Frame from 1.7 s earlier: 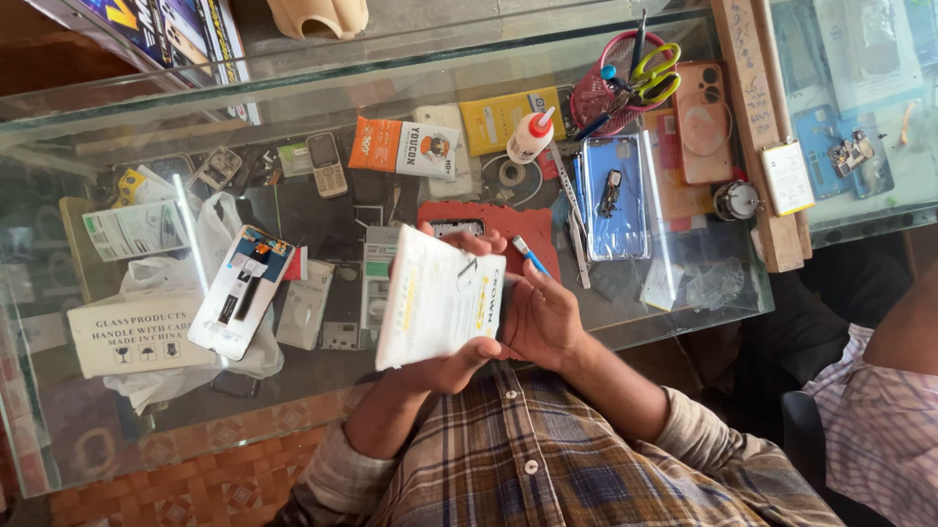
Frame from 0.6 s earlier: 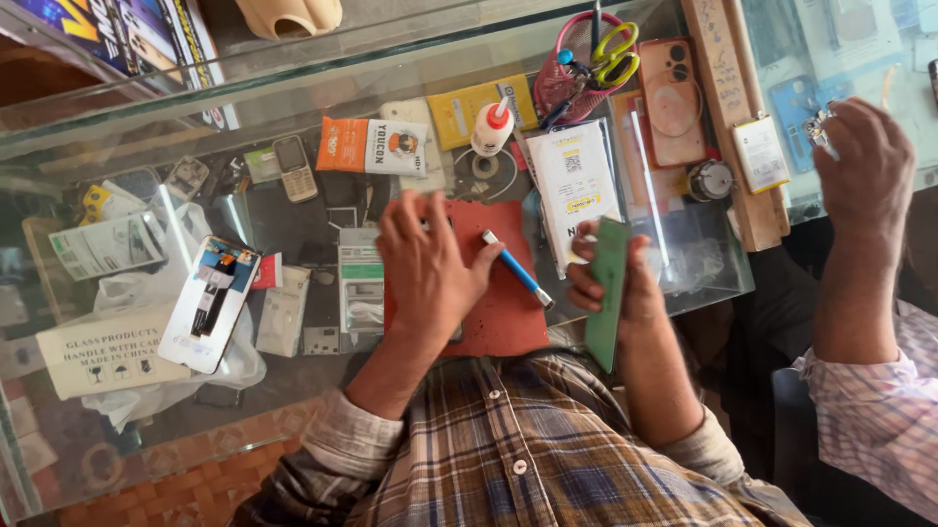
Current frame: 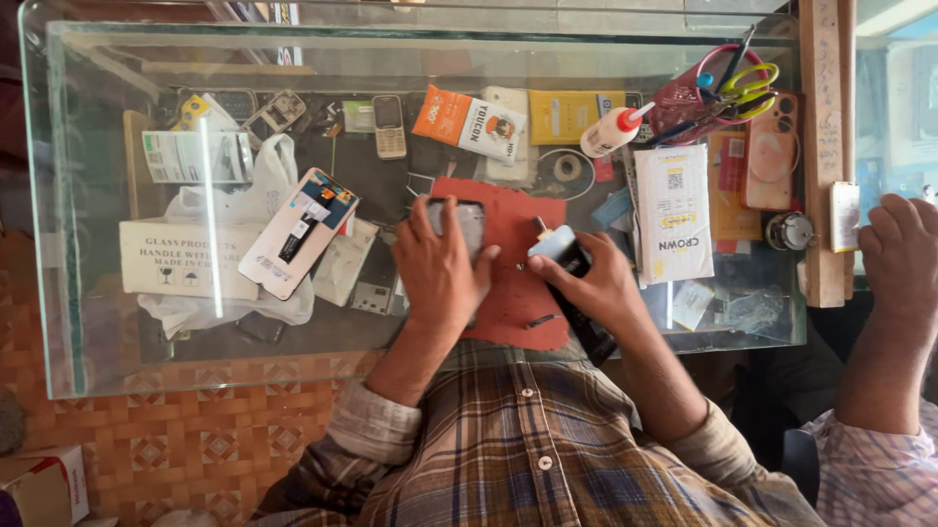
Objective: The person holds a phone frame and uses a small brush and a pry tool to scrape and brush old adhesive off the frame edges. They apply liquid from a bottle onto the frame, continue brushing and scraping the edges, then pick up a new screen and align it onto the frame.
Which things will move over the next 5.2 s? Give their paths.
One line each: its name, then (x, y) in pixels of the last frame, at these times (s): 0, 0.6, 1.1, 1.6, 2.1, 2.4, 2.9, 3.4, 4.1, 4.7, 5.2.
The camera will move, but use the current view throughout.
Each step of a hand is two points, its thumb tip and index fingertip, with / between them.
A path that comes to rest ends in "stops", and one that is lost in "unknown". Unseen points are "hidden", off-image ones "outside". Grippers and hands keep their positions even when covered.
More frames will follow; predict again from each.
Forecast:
new phone screen with green backing: (576, 297) (537, 312) (581, 294) (589, 278) (547, 277) (561, 277) (614, 308) (589, 294) (553, 265) (577, 324) (581, 303)
silver phone frame: (459, 242) (397, 252) (395, 259) (383, 271) (363, 246) (319, 238) (319, 290) (387, 282) (401, 280) (423, 255) (428, 223)
blue-handled small tool: (549, 241) (522, 230) (557, 194) (628, 192) stops
red work mat: (506, 266) (506, 266) (506, 266) (506, 266) (506, 266) (440, 201) (491, 231) stops
left hand: (491, 251)/(445, 197) (438, 244)/(383, 193) (406, 235)/(370, 196) (378, 238)/(362, 217) (351, 205)/(358, 192) (285, 205)/(310, 161) (312, 265)/(305, 214) (398, 250)/(381, 217) (402, 248)/(417, 220) (423, 250)/(395, 187) (401, 221)/(382, 186)
right hand: (533, 268)/(558, 246) (494, 308)/(527, 250) (543, 282)/(559, 219) (539, 268)/(573, 201) (506, 227)/(497, 230) (545, 280)/(529, 222) (595, 297)/(562, 240) (554, 253)/(543, 244) (536, 211)/(512, 203) (610, 273)/(564, 277) (611, 297)/(545, 264)

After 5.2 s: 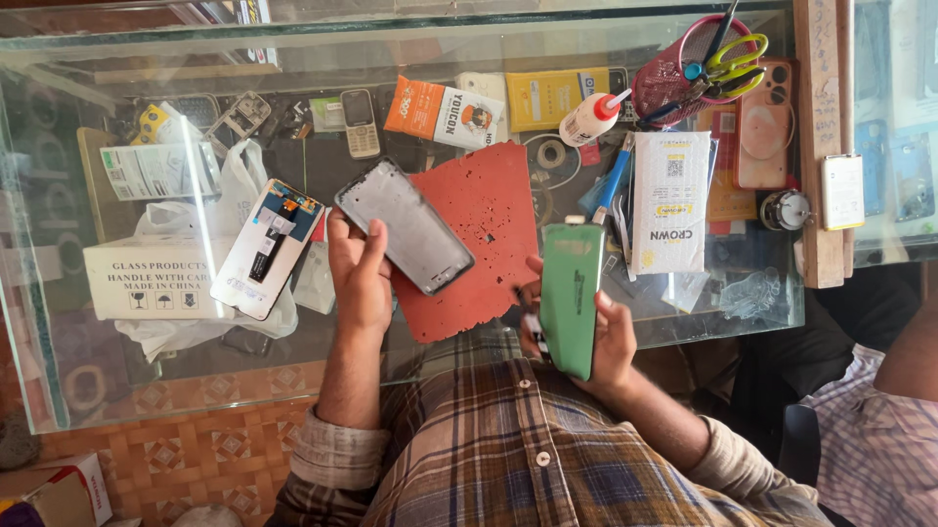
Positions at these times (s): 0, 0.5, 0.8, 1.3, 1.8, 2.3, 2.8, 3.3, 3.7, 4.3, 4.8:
new phone screen with green backing: (570, 299) (553, 269) (551, 277) (547, 278) (618, 224) (500, 267) (475, 233) (499, 313) (498, 313) (503, 321) (505, 325)
left hand: (379, 225)/(357, 188) (369, 233)/(386, 194) (342, 233)/(394, 179) (360, 231)/(385, 182) (380, 217)/(379, 202) (429, 257)/(425, 217) (448, 276)/(424, 233) (484, 281)/(487, 217) (494, 235)/(508, 228) (496, 237)/(506, 233) (501, 240)/(511, 233)
right hand: (600, 291)/(532, 259) (541, 302)/(559, 220) (536, 317)/(562, 222) (532, 322)/(564, 227) (662, 233)/(602, 192) (538, 265)/(508, 254) (536, 246)/(546, 179) (516, 238)/(511, 239) (516, 242)/(543, 218) (516, 240)/(546, 211) (515, 243)/(547, 195)

